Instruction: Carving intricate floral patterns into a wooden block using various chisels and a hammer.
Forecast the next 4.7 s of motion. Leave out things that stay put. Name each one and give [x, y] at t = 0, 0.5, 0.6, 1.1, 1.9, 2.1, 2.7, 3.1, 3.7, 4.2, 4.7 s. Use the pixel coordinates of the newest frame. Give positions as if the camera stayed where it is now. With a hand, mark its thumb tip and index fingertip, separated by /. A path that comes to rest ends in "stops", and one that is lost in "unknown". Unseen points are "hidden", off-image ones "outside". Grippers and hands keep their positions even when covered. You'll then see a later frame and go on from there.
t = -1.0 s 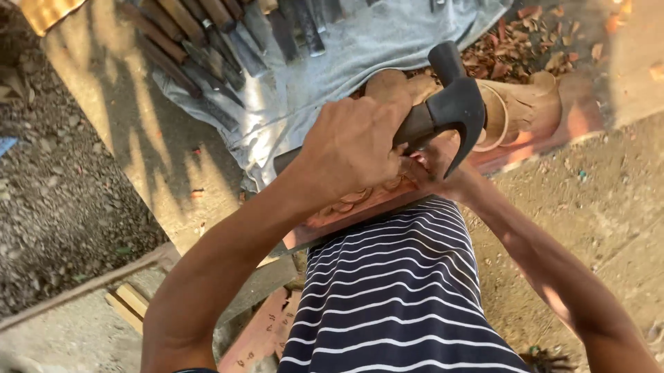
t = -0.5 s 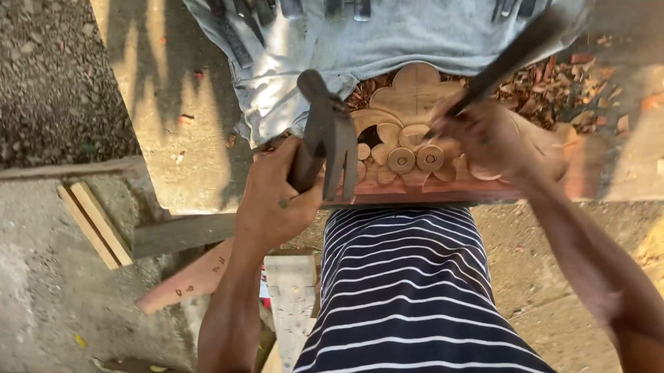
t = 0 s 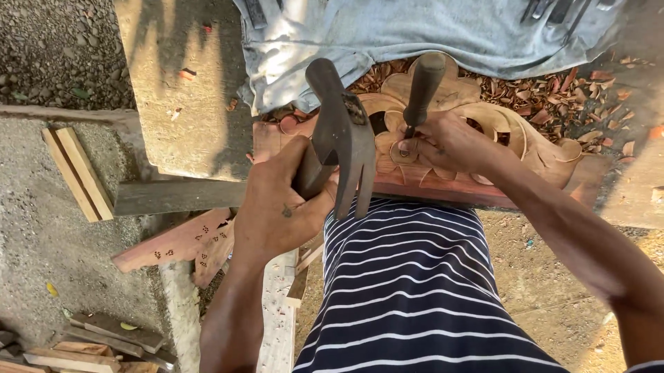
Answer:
claw hammer: [328, 147] [344, 135] [353, 128] [368, 123] [397, 130] [402, 125] [288, 131] [273, 142] [275, 143] [275, 149] [309, 182]
dark-handled carving chisel: [419, 102] [421, 103] [425, 102] hidden hidden hidden hidden [357, 181] [372, 166] [371, 166] [377, 165]
left hand: [335, 180]/[328, 169] [350, 170]/[337, 157] [353, 168]/[340, 154] [367, 161]/[356, 143] [378, 142]/[382, 102] [385, 145]/[377, 108] [300, 167]/[293, 139] [296, 167]/[289, 154] [297, 171]/[286, 165] [300, 178]/[289, 169] [325, 189]/[315, 172]
right hand: [402, 145]/[403, 140] [414, 148]/[407, 144] [417, 148]/[409, 143] [409, 161]/[409, 149] [411, 158]/[414, 154] [405, 153]/[413, 149] [574, 139]/[561, 142] [333, 203]/[348, 179] [341, 184]/[362, 168] [342, 183]/[362, 168] [355, 183]/[365, 166]

